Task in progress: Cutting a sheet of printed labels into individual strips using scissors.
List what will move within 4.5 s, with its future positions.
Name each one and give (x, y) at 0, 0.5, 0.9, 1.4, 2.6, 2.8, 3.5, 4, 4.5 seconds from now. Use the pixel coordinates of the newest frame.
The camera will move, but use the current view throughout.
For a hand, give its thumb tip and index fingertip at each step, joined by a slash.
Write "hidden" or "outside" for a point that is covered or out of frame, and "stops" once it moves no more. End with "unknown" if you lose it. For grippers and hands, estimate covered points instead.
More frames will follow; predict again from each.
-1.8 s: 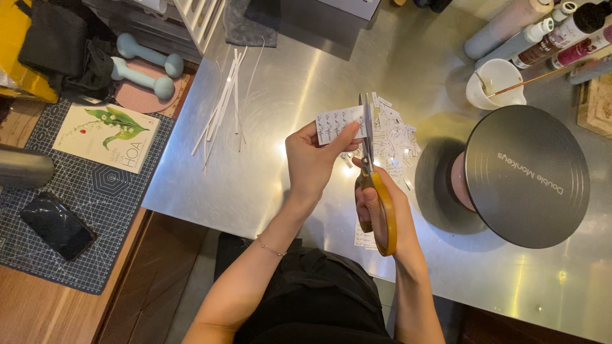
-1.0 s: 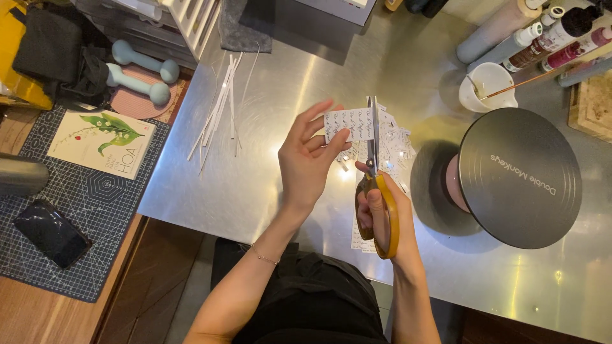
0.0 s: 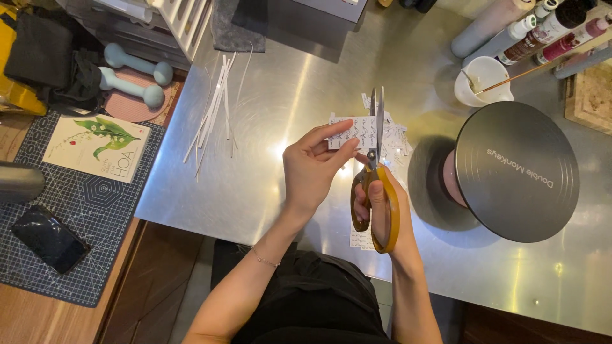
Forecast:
yellow-handled scissors: (374, 172) (362, 181) stops
short piece of printed label sheet: (352, 132) (337, 123) (339, 126) (341, 127) (341, 125) (341, 127) (342, 128) (341, 127) (342, 122)
left hand: (354, 145)/(352, 123) (343, 136)/(338, 116) (348, 138)/(344, 119) (350, 140)/(348, 120) (344, 135)/(340, 118) (347, 136)/(342, 119) (346, 137)/(344, 120) (347, 137)/(344, 119) (342, 134)/(341, 114)
right hand: (376, 178)/(356, 156) (372, 200)/(350, 158) (369, 200)/(351, 156) (367, 191)/(350, 158) (368, 201)/(348, 159) (369, 197)/(349, 158) (370, 194)/(346, 164) (356, 188)/(345, 170) (367, 197)/(351, 160)

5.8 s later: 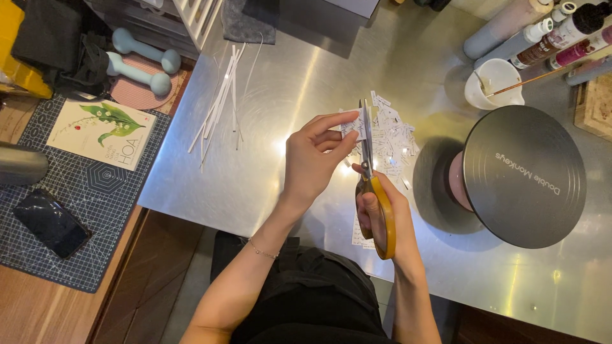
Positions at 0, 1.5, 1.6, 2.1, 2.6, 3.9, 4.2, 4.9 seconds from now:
right hand: (364, 193)/(353, 168) (380, 201)/(357, 159) (379, 200)/(360, 157) (376, 198)/(358, 157) (363, 188)/(352, 166) (374, 204)/(356, 159) (365, 195)/(351, 163) (357, 185)/(349, 172)

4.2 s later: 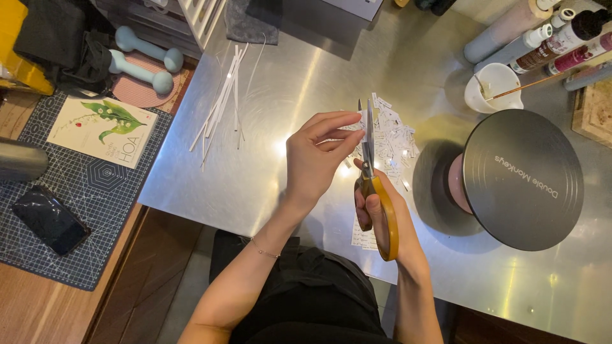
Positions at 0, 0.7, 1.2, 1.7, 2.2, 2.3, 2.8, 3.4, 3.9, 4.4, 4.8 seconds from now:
yellow-handled scissors: (370, 181) (368, 177) (418, 194) (408, 182) (436, 182) (440, 185) (421, 172) (460, 161) (410, 173) (405, 169) (403, 168)
long printed label strip: (362, 238) (362, 238) (362, 238) (410, 191) (409, 171) (407, 165) (398, 180) (491, 131) (511, 49) (436, 58) (420, 58)
left hand: (358, 136)/(357, 116) (355, 134)/(353, 118) (374, 172)/(359, 155) (388, 176)/(371, 162) (380, 157)/(371, 150) (371, 154)/(362, 144) (359, 175)/(362, 164) (399, 157)/(396, 136) (386, 114)/(373, 83) (380, 114)/(377, 98) (377, 114)/(374, 96)
right hand: (369, 194)/(355, 163) (360, 185)/(351, 172) (409, 193)/(411, 186) (397, 183)/(400, 177) (431, 180)/(424, 173) (433, 184)/(428, 178) (408, 171)/(408, 168) (427, 162)/(446, 149) (428, 198)/(391, 148) (422, 196)/(387, 146) (421, 195)/(385, 145)

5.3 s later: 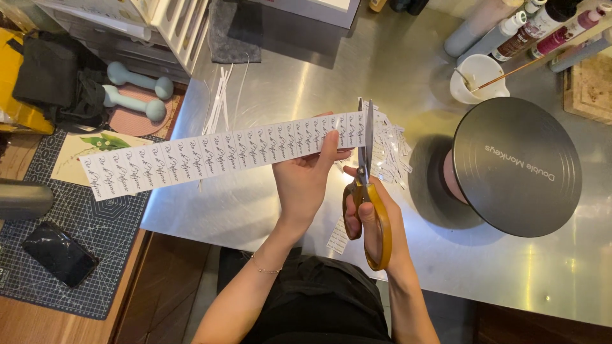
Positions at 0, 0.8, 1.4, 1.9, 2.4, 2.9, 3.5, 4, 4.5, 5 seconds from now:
long printed label strip: (226, 152) (240, 148) (237, 152) (237, 152) (236, 152) (243, 147) (240, 151) (241, 153) (238, 154) (243, 148)
left hand: (334, 136)/(332, 116) (331, 136)/(328, 121) (338, 138)/(332, 121) (338, 138)/(333, 123) (338, 138)/(336, 132) stops
right hand: (365, 202)/(347, 170) (375, 209)/(346, 169) (372, 207)/(347, 166) (364, 200)/(345, 167) (353, 197)/(342, 172) (367, 210)/(341, 170) (362, 206)/(341, 166) (362, 208)/(342, 164) (356, 203)/(339, 167) (348, 197)/(338, 171)

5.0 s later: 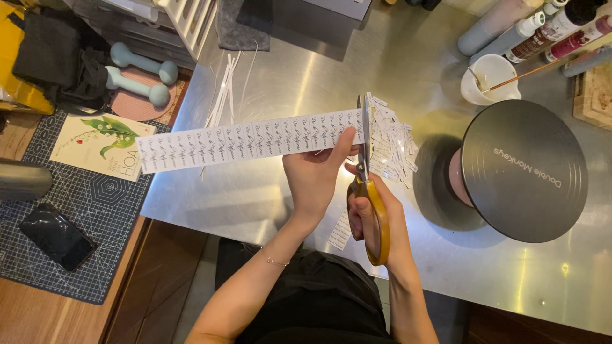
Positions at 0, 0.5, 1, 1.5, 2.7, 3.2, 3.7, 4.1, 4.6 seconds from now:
long printed label strip: (250, 140) (257, 140) (267, 134) (254, 142) (254, 142) (262, 137) (263, 136) (263, 136) (269, 135)
left hand: (349, 134)/(347, 130) (344, 136)/(341, 132) (337, 133)/(339, 129) (346, 136)/(346, 132) (330, 126)/(335, 123) (347, 137)/(349, 136) stops
right hand: (357, 196)/(345, 168) (356, 196)/(347, 176) (371, 206)/(348, 164) (372, 201)/(352, 160) (373, 204)/(353, 166) (371, 202)/(354, 159) (371, 198)/(353, 158) (364, 191)/(350, 163) (357, 188)/(349, 168)

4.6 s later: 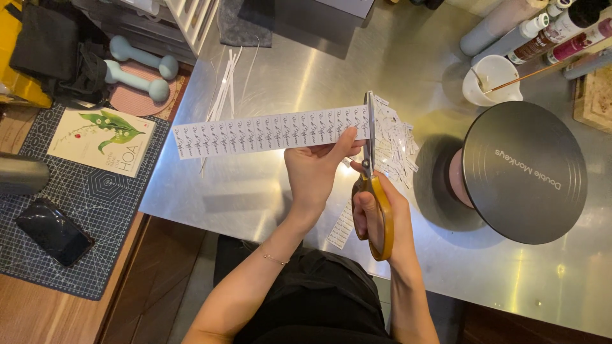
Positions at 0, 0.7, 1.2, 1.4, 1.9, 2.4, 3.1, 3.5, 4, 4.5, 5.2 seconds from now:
long printed label strip: (272, 132) (270, 132) (272, 134) (272, 133) (272, 132) (265, 146) (273, 140) (274, 140) (273, 140) (274, 138) (277, 133)
left hand: (351, 134)/(351, 130) (347, 133)/(350, 129) (352, 135)/(354, 132) (353, 135)/(354, 133) (352, 134)/(351, 128) (333, 125)/(340, 120) (349, 134)/(350, 132) (351, 135)/(349, 133) (350, 135)/(348, 131) (350, 132)/(348, 127) (340, 128)/(342, 125)
right hand: (360, 187)/(352, 166) (372, 200)/(357, 157) (374, 197)/(356, 158) (372, 194)/(354, 156) (362, 188)/(351, 164) (367, 191)/(358, 160) (376, 202)/(355, 159) (380, 202)/(355, 157) (374, 197)/(352, 162) (363, 189)/(352, 168) (370, 204)/(352, 162)

